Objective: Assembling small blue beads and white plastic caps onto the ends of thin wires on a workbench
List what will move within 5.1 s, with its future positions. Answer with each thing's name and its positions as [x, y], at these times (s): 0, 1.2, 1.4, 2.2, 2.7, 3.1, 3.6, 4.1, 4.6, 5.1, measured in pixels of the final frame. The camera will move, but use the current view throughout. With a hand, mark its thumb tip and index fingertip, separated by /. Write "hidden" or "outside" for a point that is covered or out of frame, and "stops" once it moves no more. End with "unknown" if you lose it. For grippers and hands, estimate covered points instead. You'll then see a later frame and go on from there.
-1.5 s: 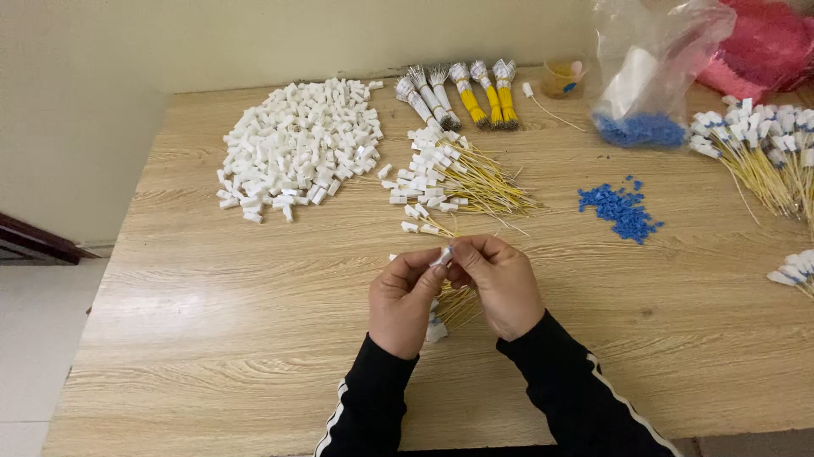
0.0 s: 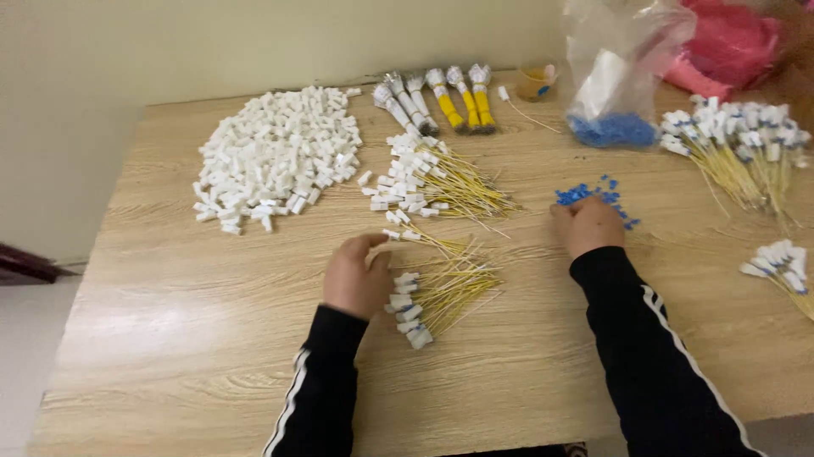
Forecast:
thin wire with white cap: [411, 235] [411, 235] [411, 235] [411, 235] [411, 235] [411, 235] [411, 235] [411, 235] [412, 235] [389, 242]
small blue bead: hidden [468, 253] [455, 260] [455, 269] [446, 265] [438, 261] [433, 268] hidden hidden hidden
small blue bead: hidden hidden hidden hidden hidden hidden hidden hidden [548, 208] [514, 225]
left hand: [391, 256]/[387, 240] [415, 269]/[414, 252] [422, 272]/[419, 255] [427, 276]/[425, 261] [436, 280]/[430, 262] [431, 278]/[427, 262] [428, 275]/[427, 263] [397, 264]/[394, 248] [413, 242]/[412, 228] [393, 250]/[390, 237]
right hand: [553, 210]/[565, 213] [468, 262]/[468, 244] [452, 271]/[453, 254] [452, 278]/[462, 272] [440, 262]/[446, 257] [442, 259]/[439, 258] [445, 270]/[435, 264] [566, 205]/[564, 194] [558, 210]/[557, 200] [538, 210]/[538, 213]

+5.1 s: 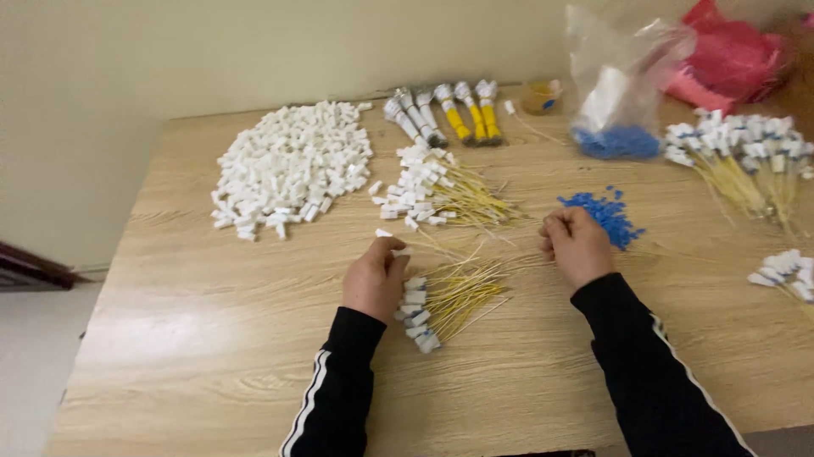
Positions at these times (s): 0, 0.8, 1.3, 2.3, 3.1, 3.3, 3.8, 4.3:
thin wire with white cap: [401, 251] [424, 279] [434, 283] [444, 285] [440, 281] [447, 283] [437, 280] [441, 284]
small blue bead: [522, 236] [439, 275] [449, 280] [453, 279] [446, 277] hidden hidden hidden
left hand: [404, 260]/[401, 247] [423, 285]/[420, 269] [433, 292]/[428, 274] [437, 296]/[434, 278] [436, 292]/[433, 278] [445, 294]/[442, 279] [434, 289]/[432, 277] [437, 294]/[433, 278]
right hand: [546, 222]/[545, 225] [439, 281]/[441, 271] [449, 282]/[449, 273] [450, 282]/[453, 271] [446, 288]/[444, 274] [453, 287]/[455, 275] [467, 271]/[471, 264] [461, 276]/[462, 272]

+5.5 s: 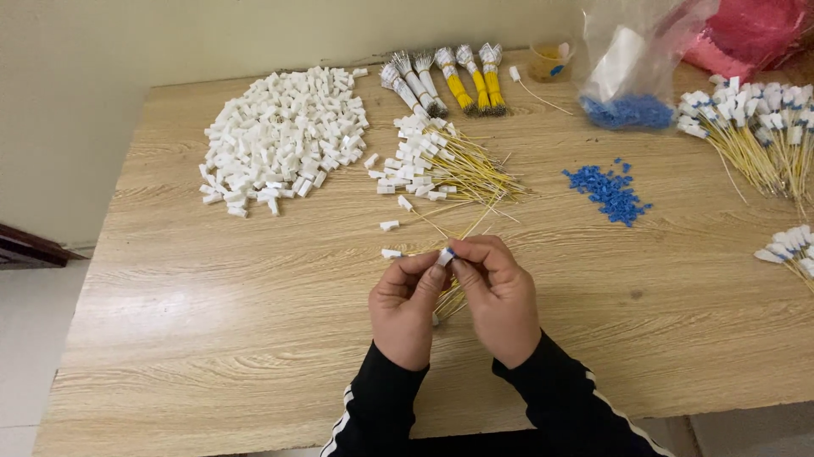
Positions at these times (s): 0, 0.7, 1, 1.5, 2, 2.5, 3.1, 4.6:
thin wire with white cap: [389, 225] [389, 225] [389, 225] [389, 225] [393, 224] [415, 233] [427, 241] [458, 256]
left hand: [442, 268]/[439, 256] [445, 264]/[442, 255] [429, 257]/[426, 233] [392, 257]/[404, 233] [393, 228]/[391, 218] [412, 240]/[411, 227] [420, 242]/[427, 234] [454, 265]/[457, 250]
right hand: [458, 259]/[452, 248] [460, 266]/[450, 251] [477, 240]/[470, 225] [577, 195]/[573, 185] [558, 204]/[565, 198] [556, 202]/[570, 200] [572, 201]/[578, 197] [472, 257]/[461, 245]

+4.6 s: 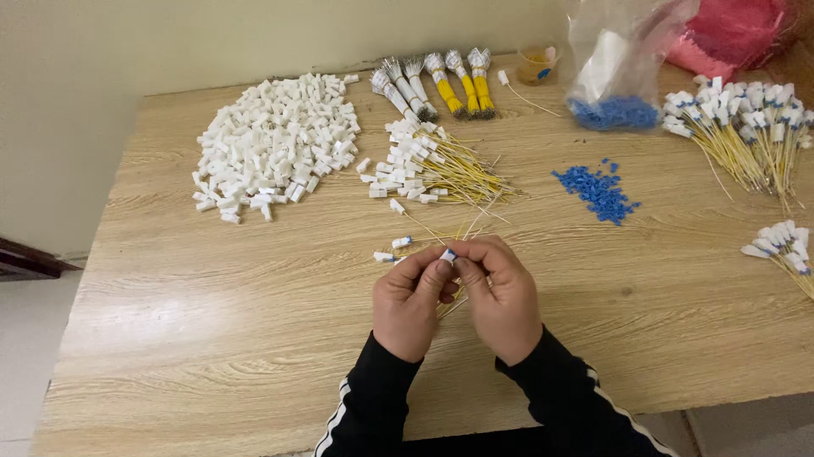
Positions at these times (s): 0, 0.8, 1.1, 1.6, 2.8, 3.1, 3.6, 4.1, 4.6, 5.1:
thin wire with white cap: [397, 206] [397, 206] [397, 211] [401, 247] [426, 268] [430, 267] [427, 272] hidden hidden hidden
thin wire with white cap: hidden hidden hidden hidden hidden hidden hidden hidden [420, 208] [414, 238]
small blue bead: hidden hidden hidden [472, 237] [429, 266] [434, 265] [430, 273] hidden hidden hidden
left hand: [446, 264]/[448, 250] [399, 232]/[401, 214] [400, 222]/[401, 209] [408, 251]/[400, 237] [419, 271]/[422, 264] [423, 270]/[426, 262] [428, 273]/[428, 265] [436, 209]/[432, 193] [422, 215]/[420, 202] [401, 245]/[397, 232]
right hand: [461, 256]/[451, 245] [557, 178]/[565, 167] [552, 177]/[556, 175] [472, 245]/[479, 234] [441, 281]/[433, 260] [445, 281]/[435, 257] [446, 289]/[434, 265] [578, 213]/[581, 195] [560, 198]/[550, 181] [552, 194]/[554, 189]

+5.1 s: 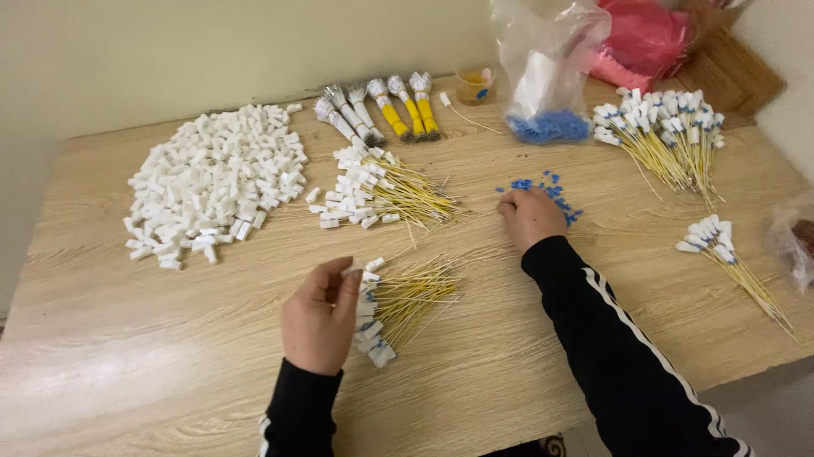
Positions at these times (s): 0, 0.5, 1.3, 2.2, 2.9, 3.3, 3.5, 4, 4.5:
thin wire with white cap: [350, 273] [366, 278] [389, 299] [368, 275] hidden hidden hidden hidden hidden
thin wire with white cap: [374, 264] [374, 264] [374, 264] [374, 264] hidden hidden hidden [346, 259] [382, 287]
small blue bead: hidden hidden hidden [498, 189] [461, 227] [431, 258] [427, 263] [427, 269] [404, 280]
left hand: [353, 276]/[348, 261] [357, 287]/[356, 280] [393, 311]/[387, 292] [359, 282]/[358, 265] [373, 261]/[368, 254] [368, 264]/[358, 259] [366, 266]/[357, 265] [364, 256]/[353, 249] [389, 293]/[384, 274]
right hand: [502, 206]/[504, 201] [436, 262]/[436, 257] [394, 289]/[395, 286] [507, 193]/[509, 180] [473, 200]/[479, 195] [439, 257]/[423, 247] [436, 262]/[422, 253] [434, 266]/[424, 261] [405, 288]/[406, 275]

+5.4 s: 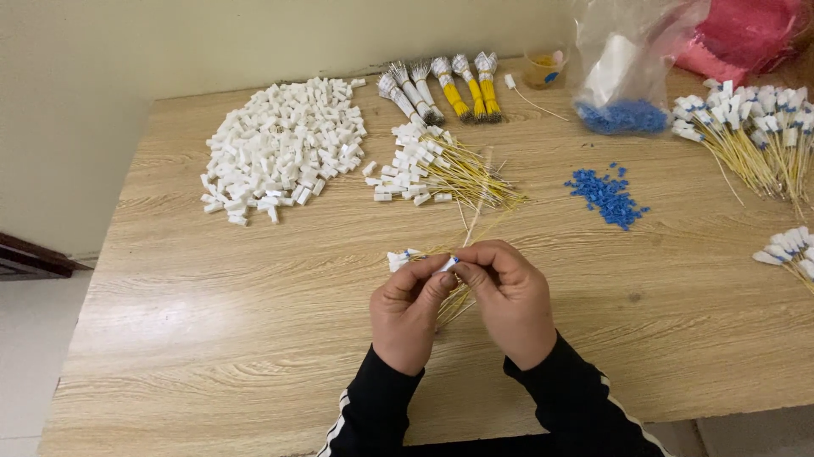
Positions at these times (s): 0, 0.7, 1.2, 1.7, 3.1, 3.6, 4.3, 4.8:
bunch of yellow wires with white caps and blue beads: [450, 298] [450, 298] [450, 298] [450, 298] [758, 269] [750, 271] stops
pile of yellow wires with white caps: [438, 168] [438, 168] [438, 168] [438, 168] [438, 168] [438, 168] [421, 193] [429, 194]
thin wire with white cap: [449, 264] [433, 257] [435, 258] [406, 254] hidden hidden hidden hidden
small blue bead: [454, 259] [437, 258] [439, 259] [406, 258] hidden hidden hidden hidden
left hand: [448, 274]/[443, 254] [431, 269]/[431, 255] [430, 261]/[434, 251] [396, 258]/[399, 250] [414, 292]/[411, 269] [415, 293]/[414, 271] [393, 253]/[383, 229] [413, 229]/[415, 217]
right hand: [459, 260]/[459, 253] [446, 284]/[438, 251] [453, 275]/[437, 250] [459, 278]/[445, 231] [763, 294]/[767, 264] [536, 236]/[529, 201] [438, 203]/[419, 181] [445, 229]/[428, 225]

